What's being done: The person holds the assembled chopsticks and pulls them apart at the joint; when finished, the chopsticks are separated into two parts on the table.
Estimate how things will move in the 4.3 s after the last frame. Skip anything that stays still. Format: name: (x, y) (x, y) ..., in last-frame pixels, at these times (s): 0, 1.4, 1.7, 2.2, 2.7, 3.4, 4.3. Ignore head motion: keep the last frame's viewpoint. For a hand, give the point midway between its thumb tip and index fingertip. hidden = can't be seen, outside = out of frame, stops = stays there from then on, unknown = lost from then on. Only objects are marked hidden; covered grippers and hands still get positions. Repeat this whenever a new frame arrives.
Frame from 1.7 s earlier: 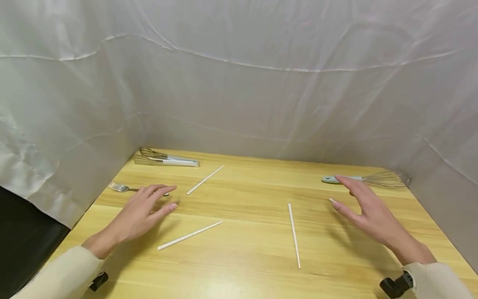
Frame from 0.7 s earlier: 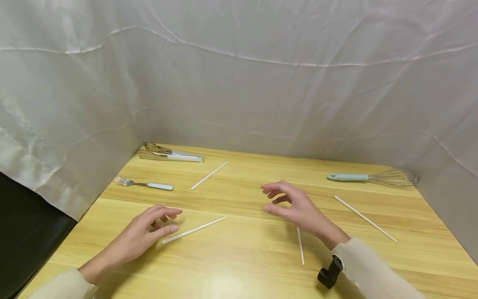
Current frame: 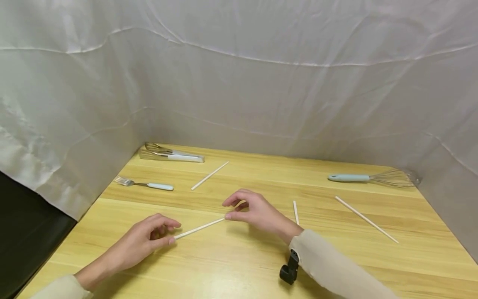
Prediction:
white chopstick handle half: (181, 236) (180, 234) (182, 229) (197, 220) (229, 215) (256, 219) (269, 221)
white chopstick tip half: (212, 223) (209, 225) (212, 219) (230, 213) (265, 212) (293, 225) (301, 225)
left hand: (180, 233) (178, 237) (180, 231) (195, 221) (230, 217) (266, 222) (277, 224)
right hand: (226, 211) (213, 224) (216, 218) (230, 213) (260, 215) (286, 225) (291, 226)

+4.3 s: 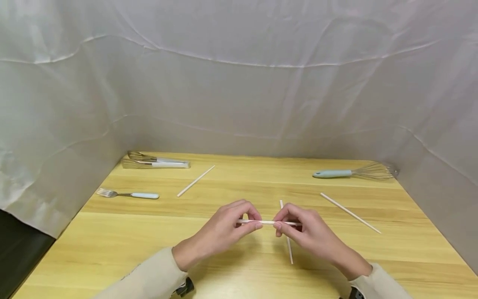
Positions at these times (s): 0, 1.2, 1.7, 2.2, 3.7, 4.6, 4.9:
white chopstick handle half: (253, 222) (249, 223) (247, 221) (193, 203) (197, 208) stops
white chopstick tip half: (286, 223) (284, 225) (283, 224) (348, 204) (333, 216) (330, 220) (330, 221)
left hand: (262, 224) (257, 226) (254, 224) (201, 203) (205, 208) stops
right hand: (276, 225) (275, 228) (274, 226) (341, 205) (328, 215) stops

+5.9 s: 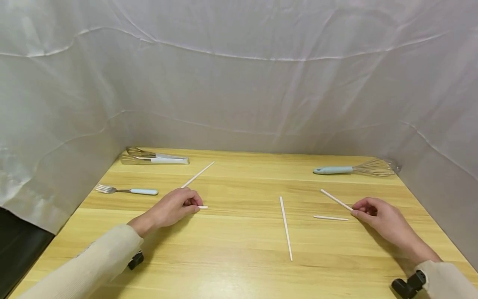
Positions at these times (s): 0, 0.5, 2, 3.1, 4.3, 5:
white chopstick handle half: (337, 200) (338, 200) (265, 209) (242, 215) (244, 219) (205, 209)
white chopstick tip half: (364, 218) (365, 215) (299, 212) (278, 216) (278, 222) (309, 222)
left hand: (202, 207) (201, 207) (242, 206) (253, 217) (250, 221) (218, 211)
right hand: (353, 210) (355, 208) (289, 210) (266, 216) (266, 223) unknown

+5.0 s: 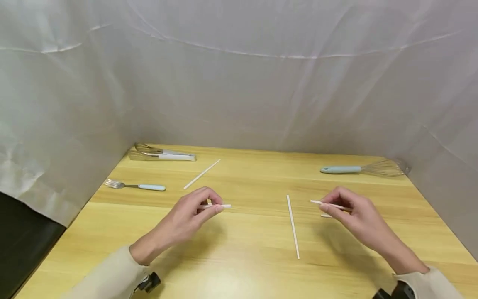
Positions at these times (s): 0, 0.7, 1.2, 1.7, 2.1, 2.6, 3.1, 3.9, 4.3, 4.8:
white chopstick handle half: (214, 206) (203, 206) (198, 207) (198, 208) (200, 211) stops
white chopstick tip half: (322, 221) (348, 220) (344, 226) stops
white chopstick handle half: (291, 210) (291, 210) (291, 210) (291, 210) (291, 210) (291, 210) (291, 210) (291, 210) (285, 209) (272, 218)
left hand: (226, 207) (211, 207) (205, 208) (204, 210) stops

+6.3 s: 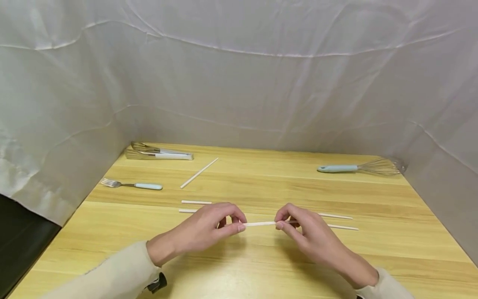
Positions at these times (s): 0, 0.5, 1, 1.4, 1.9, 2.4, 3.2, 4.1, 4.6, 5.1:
white chopstick handle half: (252, 224) (250, 223) (250, 222) (252, 225) (197, 206) (195, 207) (197, 217) stops
white chopstick tip half: (288, 223) (286, 222) (286, 223) (315, 222) (350, 221) (342, 233) (343, 236) stops
left hand: (246, 225) (252, 226) (257, 225) (250, 225) (204, 209) (198, 211) (199, 220) (200, 221) (200, 217) (191, 192)

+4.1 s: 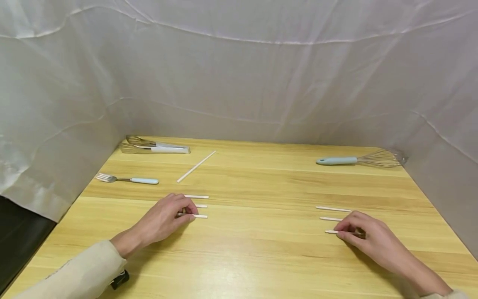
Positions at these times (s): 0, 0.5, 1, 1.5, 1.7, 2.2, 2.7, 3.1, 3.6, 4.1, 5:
white chopstick handle half: (187, 174) (187, 174) (187, 174) (188, 173) (189, 172) (197, 175) (220, 184) (241, 199) (260, 219) (255, 217) (250, 217)
white chopstick tip half: (206, 158) (206, 158) (206, 158) (207, 158) (207, 158) (224, 167) (252, 179) (275, 200) (298, 224) (292, 220) (285, 220)
left hand: (197, 216) (197, 213) (187, 187) (187, 178) (187, 178) (193, 177) (216, 184) (233, 199) (248, 217) (250, 218) (260, 221)
right hand: (338, 233) (338, 233) (338, 233) (338, 233) (338, 233) (338, 232) (338, 233) (334, 224) (299, 220) (284, 222) (276, 222)

